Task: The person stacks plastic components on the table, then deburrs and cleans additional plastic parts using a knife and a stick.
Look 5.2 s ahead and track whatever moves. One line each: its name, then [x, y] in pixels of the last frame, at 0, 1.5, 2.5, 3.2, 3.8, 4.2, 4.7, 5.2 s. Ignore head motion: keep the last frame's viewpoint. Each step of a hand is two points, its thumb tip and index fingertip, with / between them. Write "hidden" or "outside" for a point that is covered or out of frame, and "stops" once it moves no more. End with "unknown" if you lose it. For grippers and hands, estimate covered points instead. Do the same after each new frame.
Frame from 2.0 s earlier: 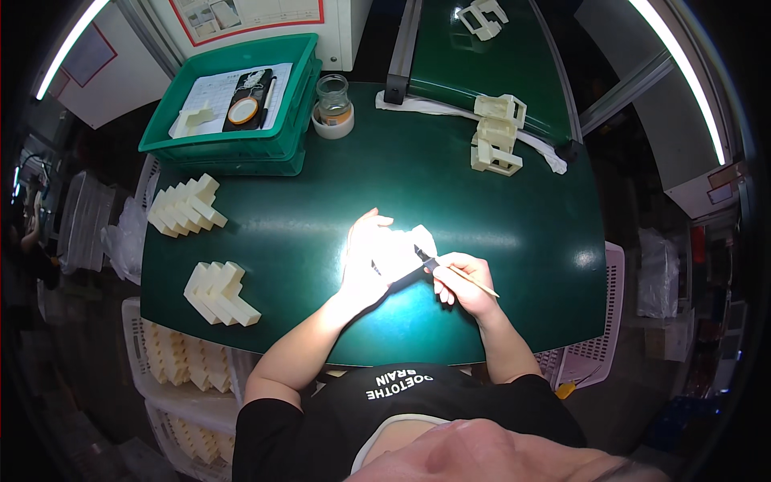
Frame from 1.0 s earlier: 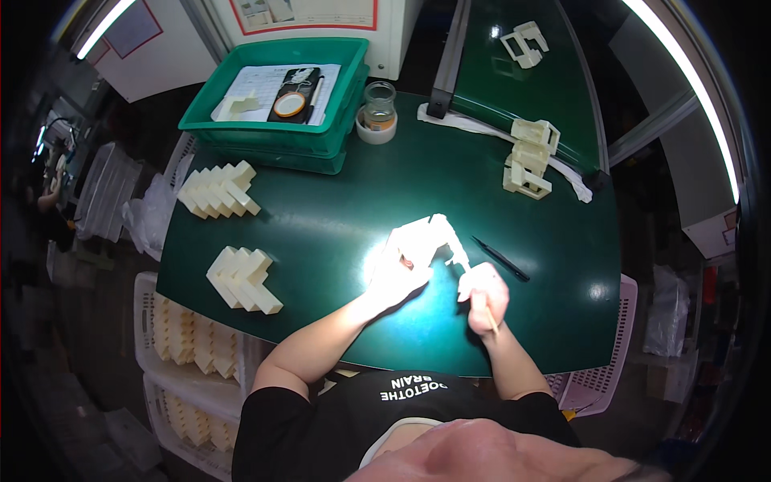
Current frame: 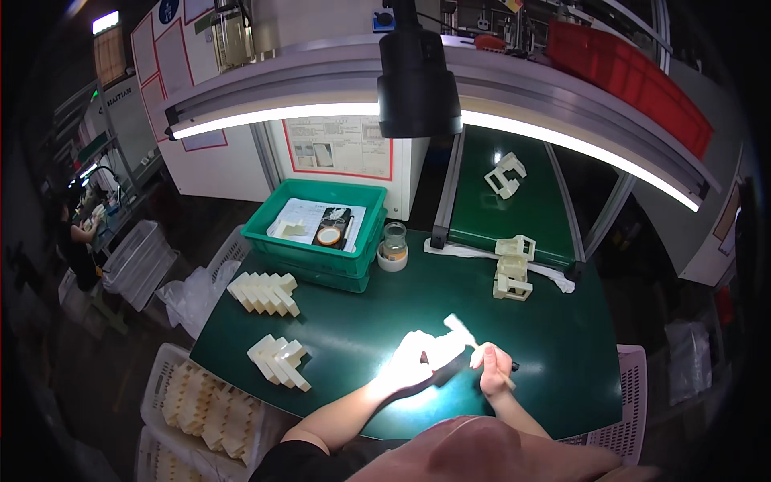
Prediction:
wooden stick with white cloth tip: [479, 351] [439, 271] [483, 350] [499, 346] [466, 363] [490, 353] [475, 375] [486, 356]
black utility knife: [511, 364] [511, 364] [511, 364] [481, 355] [491, 355] stops
cream L-shaped plastic part: [438, 349] [290, 361] stops
cream L-shaped plastic part: [512, 288] [512, 288] [432, 351] [426, 348] [427, 347] [434, 345] [439, 356] [431, 347]
left hand: [437, 367]/[435, 355] [449, 381]/[451, 374] [432, 361]/[433, 345] [427, 354]/[427, 345] [439, 363]/[438, 350] [439, 367]/[443, 347] [437, 372]/[438, 357] [432, 372]/[427, 351]
right hand: [493, 349]/[482, 364] [418, 291]/[420, 282] [460, 362]/[466, 360] [480, 360]/[485, 352] [468, 366]/[462, 380] [501, 347]/[488, 371] [473, 357]/[462, 378] [492, 352]/[478, 370]

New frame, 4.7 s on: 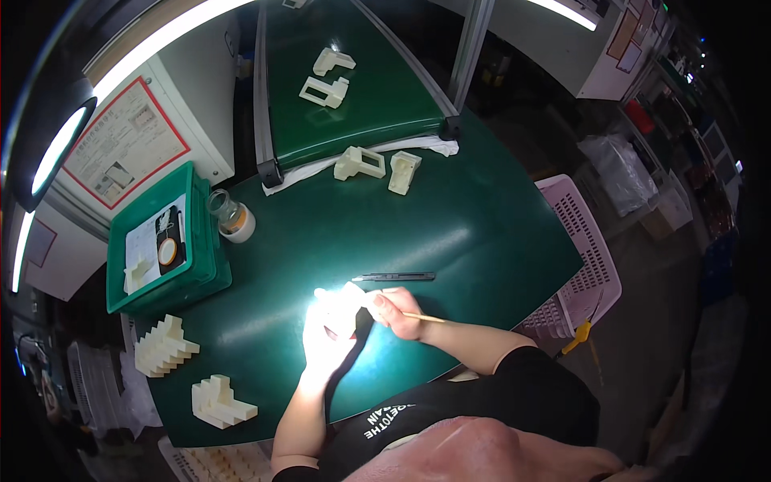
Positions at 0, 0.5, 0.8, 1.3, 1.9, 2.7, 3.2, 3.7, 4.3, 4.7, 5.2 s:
wooden stick with white cloth tip: [393, 310] [393, 282] [387, 292] [389, 280] [377, 282] [367, 284] [379, 284] [364, 283] [355, 291] [365, 279] [350, 184]
cream L-shaped plastic part: [342, 308] [332, 300] [295, 289] [335, 284] [322, 274] [243, 396] [227, 399] stops
cream L-shaped plastic part: [359, 163] [359, 163] [359, 163] [359, 163] [359, 163] [359, 163] [359, 163] [359, 163] [359, 163] [359, 163] [327, 198]
left hand: [353, 323]/[342, 311] [350, 323]/[331, 304] [309, 310]/[320, 289] [338, 318]/[335, 307] [315, 309]/[312, 309] [272, 409]/[259, 402] [258, 425]/[241, 421] outside/[386, 481] unknown
right hand: [377, 294]/[382, 318] [396, 276]/[394, 299] [390, 287]/[393, 310] [396, 285]/[391, 298] [376, 289]/[373, 298] [375, 286]/[369, 288] [374, 282]/[375, 296] [368, 293]/[369, 302] [311, 297]/[307, 304] [350, 296]/[342, 309] [346, 207]/[336, 179]

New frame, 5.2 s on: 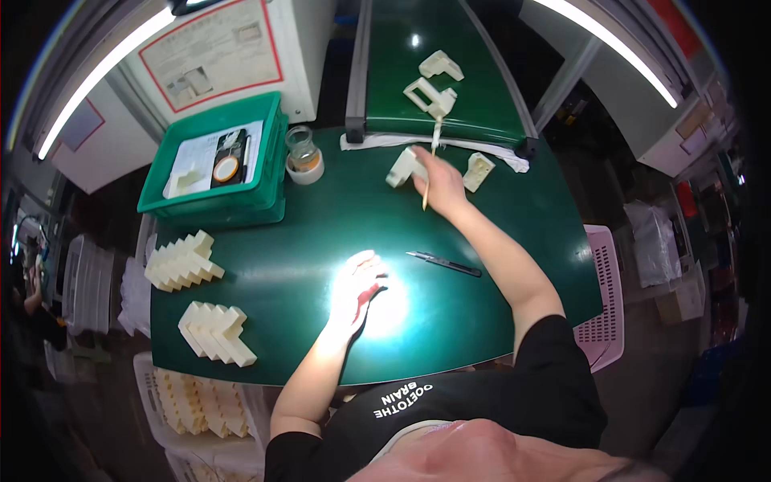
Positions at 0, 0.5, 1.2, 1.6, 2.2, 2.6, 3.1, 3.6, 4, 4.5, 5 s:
wooden stick with white cloth tip: [431, 163] [464, 247] [470, 246] [470, 243] [425, 307] [445, 270] [462, 257] [349, 299] [260, 342] [440, 169] [450, 203]
black utility knife: [446, 264] [436, 257] [441, 252] [440, 249] [442, 255] stops
cream L-shaped plastic part: [407, 167] [383, 271] [378, 269] [379, 265] [394, 267] [394, 270] [400, 273] [302, 288] [236, 332] stops
cream L-shaped plastic part: [429, 98] [429, 98] [429, 98] [429, 98] [429, 98] [429, 98] [429, 98] [429, 98] [429, 98] [417, 172] [411, 207]
left hand: [373, 277]/[370, 252] [361, 258]/[405, 261] [356, 259]/[408, 266] [352, 257]/[403, 264] [402, 288]/[398, 262] [405, 297]/[399, 265] [409, 290]/[397, 269] [289, 354]/[288, 344] [200, 347]/[181, 340] outside [403, 385]/[409, 390]
right hand: [419, 182]/[420, 154] [439, 267]/[445, 252] [449, 262]/[454, 251] [449, 258]/[454, 249] [419, 306]/[422, 308] [456, 261]/[453, 288] [482, 251]/[468, 271] [328, 320]/[322, 297] [259, 360]/[246, 334] [414, 183]/[430, 153] [433, 215]/[431, 190]

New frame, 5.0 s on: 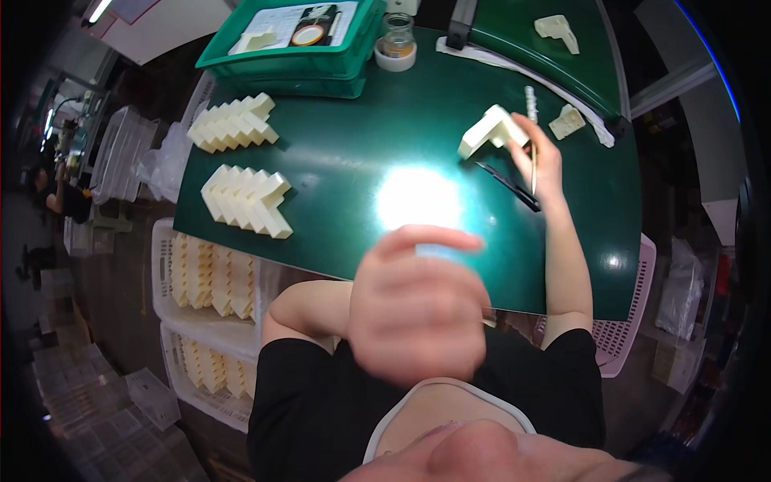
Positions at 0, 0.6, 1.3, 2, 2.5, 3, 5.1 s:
wooden stick with white cloth tip: [534, 140] [537, 187] [515, 196] [504, 206] [536, 187] [485, 225] [584, 125]
black utility knife: [510, 186] [505, 184] [503, 192] [489, 203] [512, 179] [529, 174] [529, 174]
cream L-shaped plastic part: [493, 129] [460, 189] [456, 185] [457, 195] [454, 175] [455, 174] [275, 117]
left hand: [465, 297]/[469, 305] [461, 202]/[463, 185] [448, 199]/[449, 187] [452, 197]/[455, 193] [454, 204]/[454, 191] [452, 192]/[457, 179] [394, 222]/[391, 212]
right hand: [514, 145]/[519, 120] [511, 195]/[524, 176] [502, 195]/[498, 177] [488, 207]/[489, 195] [526, 182]/[524, 168] [486, 228]/[483, 238] [549, 117]/[563, 108]

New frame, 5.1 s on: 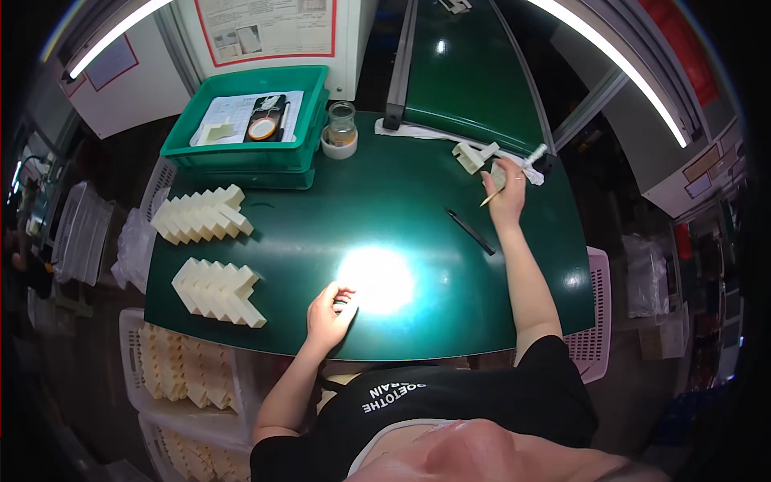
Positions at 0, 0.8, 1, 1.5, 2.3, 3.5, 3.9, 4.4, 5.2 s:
wooden stick with white cloth tip: [514, 175] [492, 241] [476, 250] [452, 269] [466, 268] [341, 284] [267, 297] [483, 154] [489, 222]
cream L-shaped plastic part: [496, 176] [424, 251] [417, 248] [414, 242] [423, 256] [300, 275] [234, 291] stops
cream L-shaped plastic part: [475, 155] [475, 155] [475, 155] [475, 155] [475, 155] [475, 155] [475, 155] [471, 155] [408, 245]
left hand: [358, 299]/[354, 291] [429, 271]/[426, 253] [423, 267]/[415, 247] [422, 267]/[418, 250] [412, 267]/[411, 258] [210, 310]/[198, 293] [183, 304]/[167, 293] [272, 281]/[269, 261] [412, 264]/[407, 250]
right hand: [482, 176]/[494, 165] [498, 233]/[469, 229] [489, 250]/[465, 255] [449, 271]/[448, 284] [482, 266]/[465, 288] [323, 299]/[321, 292] [258, 317]/[248, 304] [464, 165]/[472, 145] [472, 232]/[475, 215]

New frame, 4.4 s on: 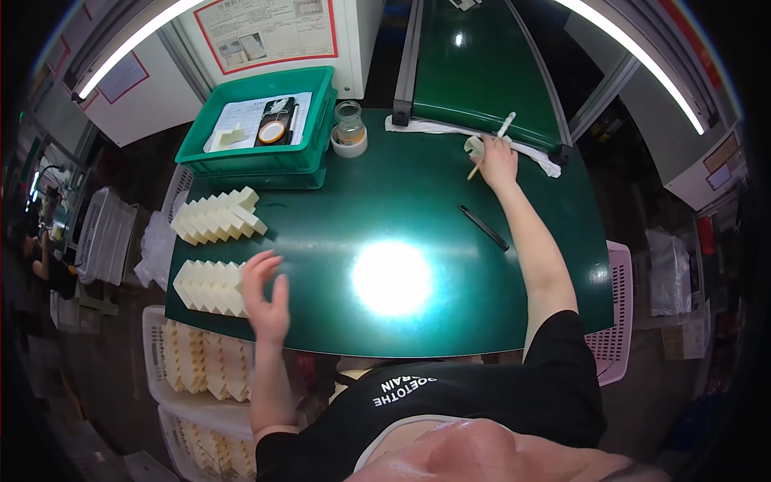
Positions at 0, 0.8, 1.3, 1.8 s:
wooden stick with white cloth tip: [492, 146] [500, 216] [482, 238] [499, 230]
black utility knife: [484, 228] [482, 215] [466, 231] [473, 227]
cream L-shaped plastic part: [479, 148] [415, 241] [412, 242] [403, 231]
left hand: [280, 279]/[276, 261] [419, 261]/[415, 247] [417, 260]/[412, 248] [378, 234]/[414, 236]
right hand: [473, 158]/[480, 137] [484, 226]/[486, 209] [467, 236]/[464, 224] [485, 224]/[480, 212]

